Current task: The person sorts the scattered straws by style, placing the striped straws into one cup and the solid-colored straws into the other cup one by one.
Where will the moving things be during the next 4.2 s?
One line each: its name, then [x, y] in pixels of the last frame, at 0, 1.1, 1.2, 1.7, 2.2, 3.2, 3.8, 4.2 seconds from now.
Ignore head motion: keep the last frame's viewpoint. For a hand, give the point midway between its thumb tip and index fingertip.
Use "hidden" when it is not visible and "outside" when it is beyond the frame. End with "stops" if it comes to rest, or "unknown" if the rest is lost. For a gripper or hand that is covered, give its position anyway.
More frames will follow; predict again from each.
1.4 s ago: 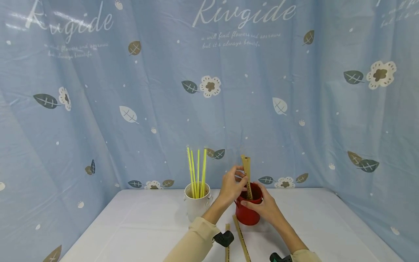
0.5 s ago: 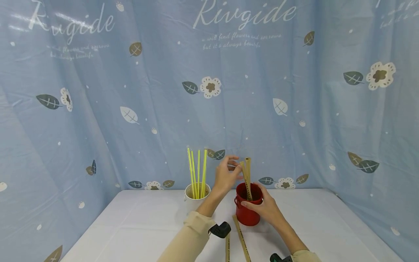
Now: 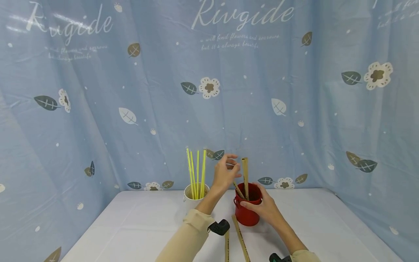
left hand: [239, 162] [229, 196] [228, 200] [228, 215] [231, 229] [235, 253] [233, 250] [230, 256]

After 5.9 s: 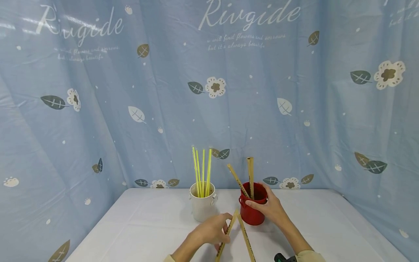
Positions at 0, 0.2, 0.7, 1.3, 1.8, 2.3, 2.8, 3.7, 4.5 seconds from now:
brown paper-wrapped straw: [224, 242] [223, 240] [224, 233] [224, 226] [228, 220] [229, 207] [229, 201] [233, 178] [240, 165]
left hand: [230, 235] [230, 230] [229, 219] [229, 210] [229, 203] [229, 198] [228, 192] [231, 169] [237, 157]

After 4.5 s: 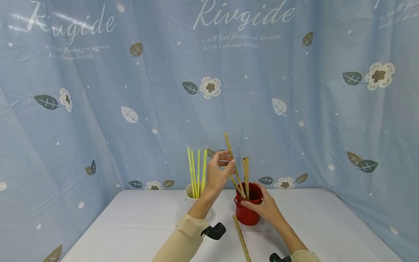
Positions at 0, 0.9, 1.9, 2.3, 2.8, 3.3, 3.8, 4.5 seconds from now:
brown paper-wrapped straw: [235, 166] [240, 169] [248, 178] [248, 179] [248, 182] [248, 184] [241, 182] [239, 181]
left hand: [232, 158] [238, 162] [247, 171] [248, 173] [248, 177] [248, 178] [244, 175] [233, 193]

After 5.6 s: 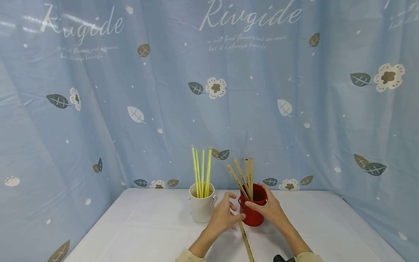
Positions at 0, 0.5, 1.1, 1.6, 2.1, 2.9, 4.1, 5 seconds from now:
brown paper-wrapped straw: [246, 241] [246, 241] [247, 245] [246, 244] [242, 245] [237, 244] [230, 237] [230, 234]
left hand: [241, 210] [244, 221] [248, 229] [246, 229] [242, 241] [238, 240] [234, 219] [236, 216]

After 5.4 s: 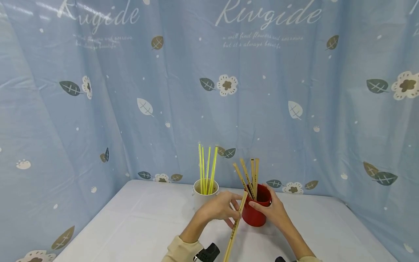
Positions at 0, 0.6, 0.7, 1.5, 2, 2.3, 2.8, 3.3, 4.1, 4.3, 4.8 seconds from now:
brown paper-wrapped straw: [234, 230] [235, 227] [236, 225] [249, 190] [253, 163] [255, 165] [256, 169] [258, 175] [260, 181] stops
left hand: [242, 211] [244, 206] [244, 204] [247, 172] [252, 154] [256, 155] [256, 160] [257, 165] [260, 175] [260, 177] [260, 179]

